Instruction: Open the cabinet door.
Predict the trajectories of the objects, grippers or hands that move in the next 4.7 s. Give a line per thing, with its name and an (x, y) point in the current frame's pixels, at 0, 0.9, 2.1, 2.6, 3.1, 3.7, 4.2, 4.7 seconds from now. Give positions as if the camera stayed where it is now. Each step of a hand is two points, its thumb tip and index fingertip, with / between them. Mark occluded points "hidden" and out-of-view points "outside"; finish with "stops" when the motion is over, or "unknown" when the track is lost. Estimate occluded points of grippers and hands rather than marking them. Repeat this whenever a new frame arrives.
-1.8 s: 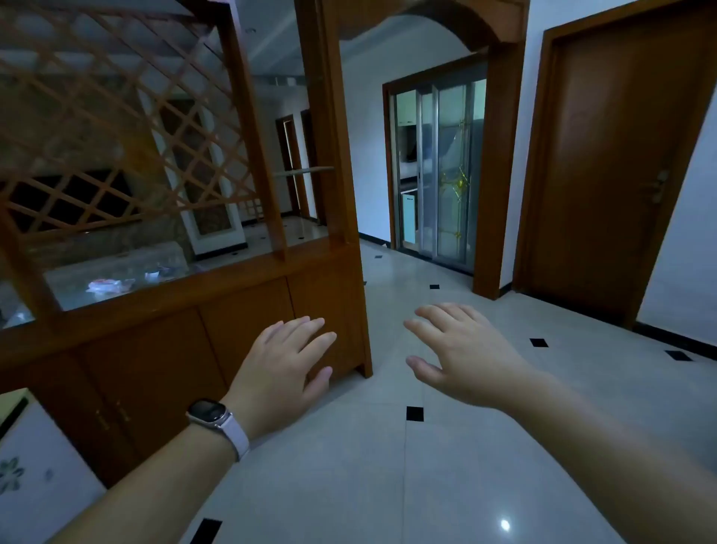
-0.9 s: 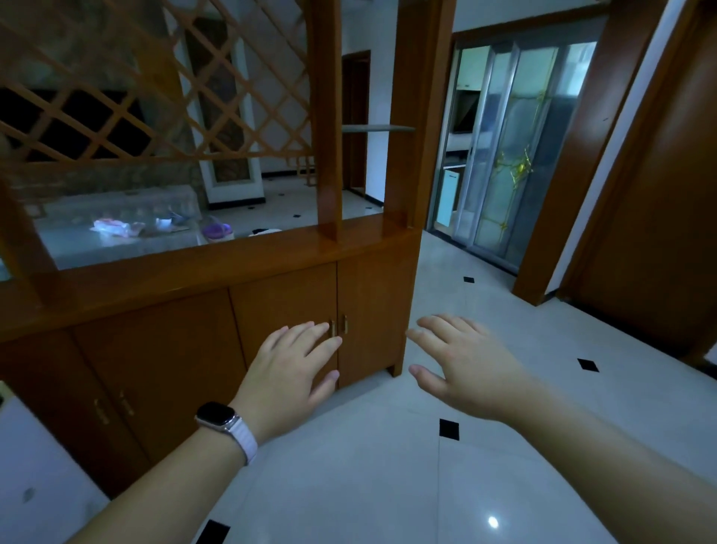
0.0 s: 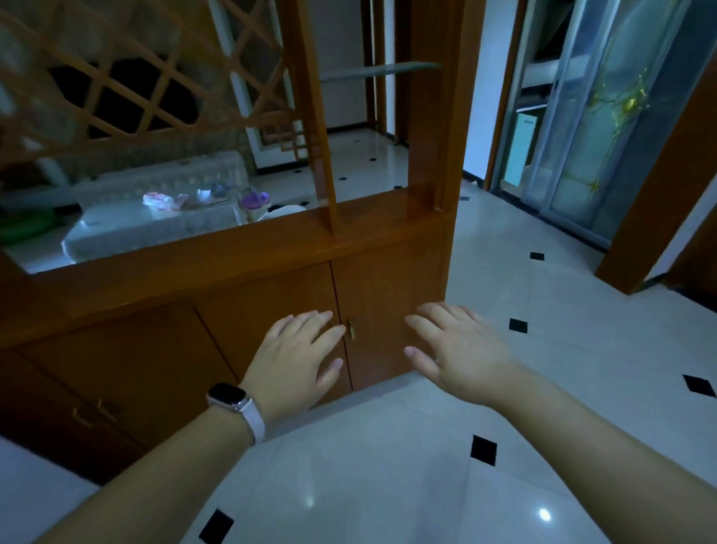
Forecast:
wooden cabinet door with brass handle: (269, 325) (269, 325) (269, 325) (277, 333) (275, 334) (283, 354) (271, 361) (254, 394)
wooden cabinet door with brass handle: (387, 312) (387, 312) (387, 312) (399, 305) (402, 303) (423, 303) (425, 310) (430, 321)
left hand: (338, 361)/(338, 331) (324, 307)/(322, 295) (334, 327)/(329, 324) (341, 332)/(336, 332) (343, 338)/(339, 338) (343, 370)/(340, 369) (340, 394)/(332, 395) (327, 406)/(316, 420)
right hand: (410, 347)/(414, 324) (371, 296)/(374, 287) (355, 318)/(358, 317) (350, 327)/(350, 332) (354, 333)/(354, 334) (369, 352)/(372, 352) (384, 368)/(392, 366) (398, 369)/(410, 372)

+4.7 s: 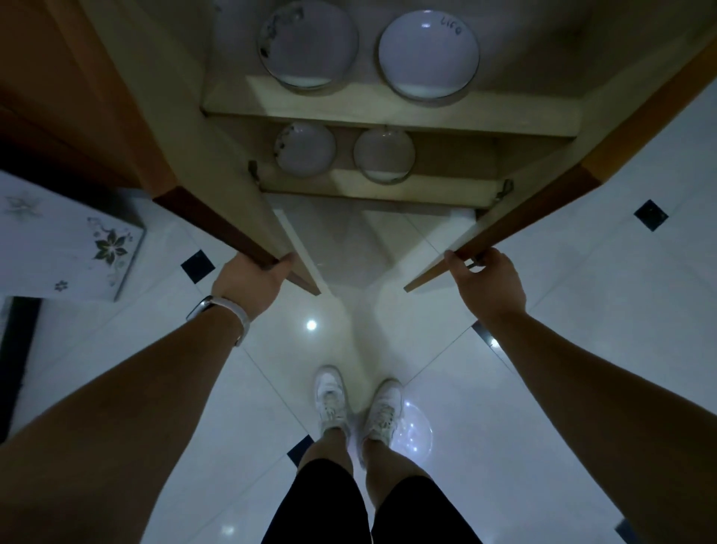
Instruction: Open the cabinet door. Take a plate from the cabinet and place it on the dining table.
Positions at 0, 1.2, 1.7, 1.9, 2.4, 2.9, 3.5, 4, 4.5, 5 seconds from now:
wooden cabinet door with brass handle: (202, 168) (163, 162) (149, 139) stops
wooden cabinet door with brass handle: (555, 168) (590, 182) (622, 186) stops
left hand: (296, 254)/(277, 260) (64, 264)/outside (128, 288)/(99, 205) (207, 275)/(201, 189) (248, 224)/(245, 162) (229, 236)/(230, 192) (183, 210)/(170, 180) (260, 86)/(252, 84) (273, 66)/(266, 76) (275, 66)/(277, 68)
right hand: (448, 251)/(465, 257) (716, 300)/outside outside outside (578, 235)/(573, 199) (378, 115)/(397, 105) (275, 118)/(295, 107) (325, 90)/(328, 67) (334, 67)/(357, 57) (347, 69)/(343, 61)

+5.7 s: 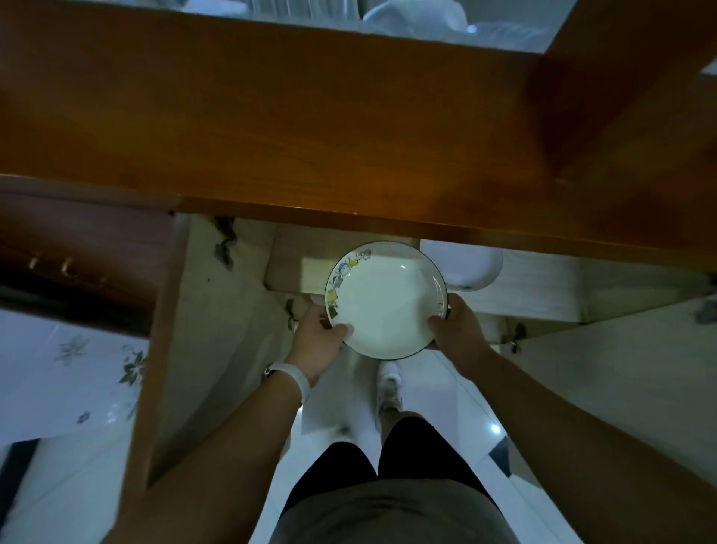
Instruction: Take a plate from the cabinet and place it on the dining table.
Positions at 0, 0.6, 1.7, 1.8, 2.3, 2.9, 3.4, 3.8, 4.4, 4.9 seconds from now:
white plate with cartoon rim: (387, 299) (445, 370) hidden hidden hidden hidden hidden hidden hidden hidden
left hand: (349, 328)/(341, 316) (387, 398)/(374, 371) unknown
right hand: (432, 322)/(425, 300) (502, 412)/(500, 377) unknown

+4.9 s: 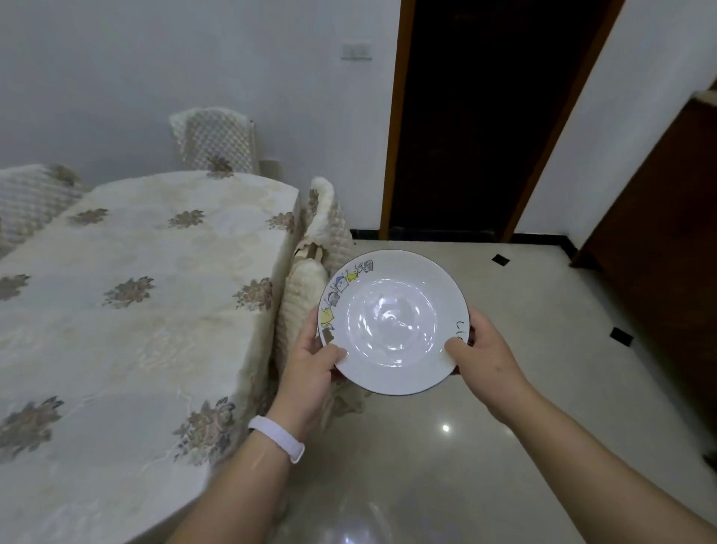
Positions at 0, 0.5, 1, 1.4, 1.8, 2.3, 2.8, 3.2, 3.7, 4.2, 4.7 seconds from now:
white plate with cartoon rim: (393, 322) (454, 233) (483, 185) (435, 163) (364, 139) (306, 142) (281, 138) (269, 154) (244, 188) (239, 218) (241, 223)
left hand: (341, 352)/(340, 302) (417, 251)/(417, 216) (452, 197)/(452, 166) (409, 177)/(408, 152) (345, 153)/(339, 129) (294, 155)/(282, 135) (284, 150)/(265, 133) (279, 167)/(258, 150) (253, 203)/(228, 194) (247, 232)/(224, 226) (249, 236)/(228, 227)
right hand: (453, 344)/(439, 313) (495, 250)/(488, 226) (518, 201)/(510, 181) (464, 174)/(458, 157) (391, 144)/(384, 132) (331, 144)/(318, 134) (297, 140)/(287, 133) (281, 153)/(269, 149) (259, 180)/(244, 177) (255, 207)/(242, 208) (257, 214)/(246, 214)

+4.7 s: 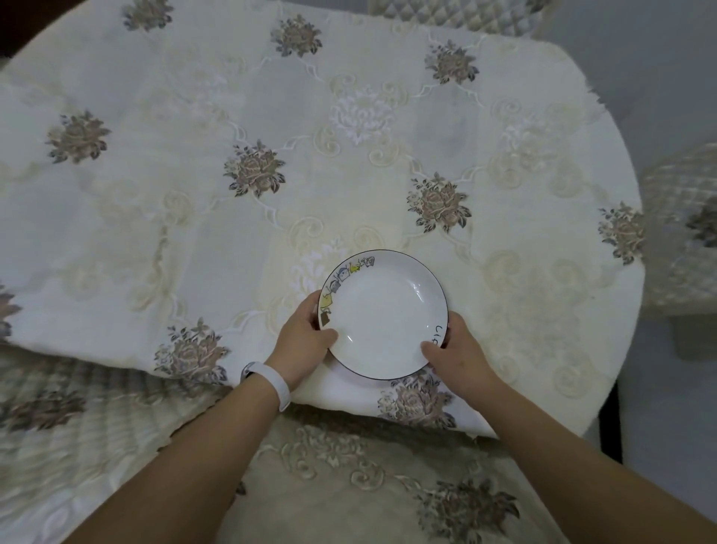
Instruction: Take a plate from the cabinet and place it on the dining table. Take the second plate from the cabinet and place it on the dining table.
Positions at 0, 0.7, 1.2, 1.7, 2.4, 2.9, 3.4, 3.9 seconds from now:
left hand: (335, 335)/(342, 293) (308, 367)/(301, 336) outside/(244, 525) outside unknown
right hand: (427, 345)/(432, 318) (466, 347)/(470, 314) outside/(411, 447) outside unknown

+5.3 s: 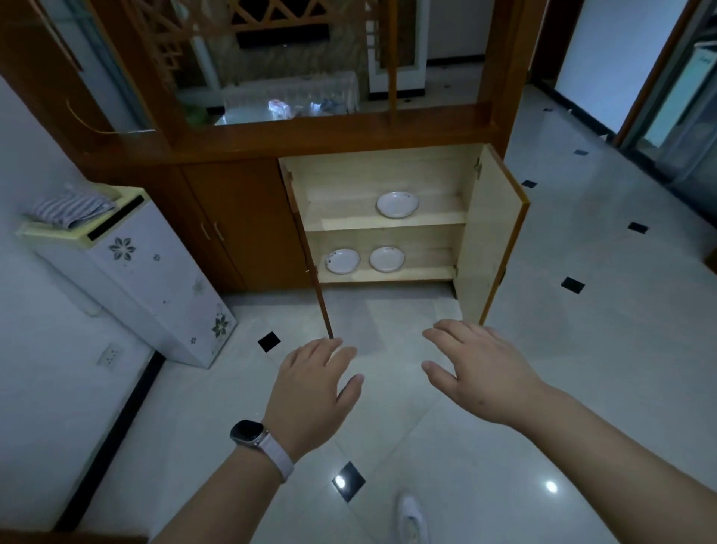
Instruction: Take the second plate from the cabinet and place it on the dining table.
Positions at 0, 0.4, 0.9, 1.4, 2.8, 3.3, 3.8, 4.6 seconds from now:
white plate with cartoon rim: (397, 203) (397, 203) (397, 203) (397, 203) (397, 203) (398, 204) (399, 203) (395, 172)
left hand: (357, 376)/(350, 357) (380, 276)/(372, 265) (385, 231)/(380, 226) (374, 193)/(374, 191) (383, 209)/(384, 209) (384, 212)/(383, 212) (385, 213)/(384, 209) (377, 186)/(374, 181)
right hand: (424, 362)/(423, 331) (431, 262)/(428, 247) (431, 213)/(432, 214) (408, 175)/(413, 179) (413, 203)/(416, 205) (411, 209)/(410, 204) (414, 209)/(415, 207) (417, 179)/(415, 174)

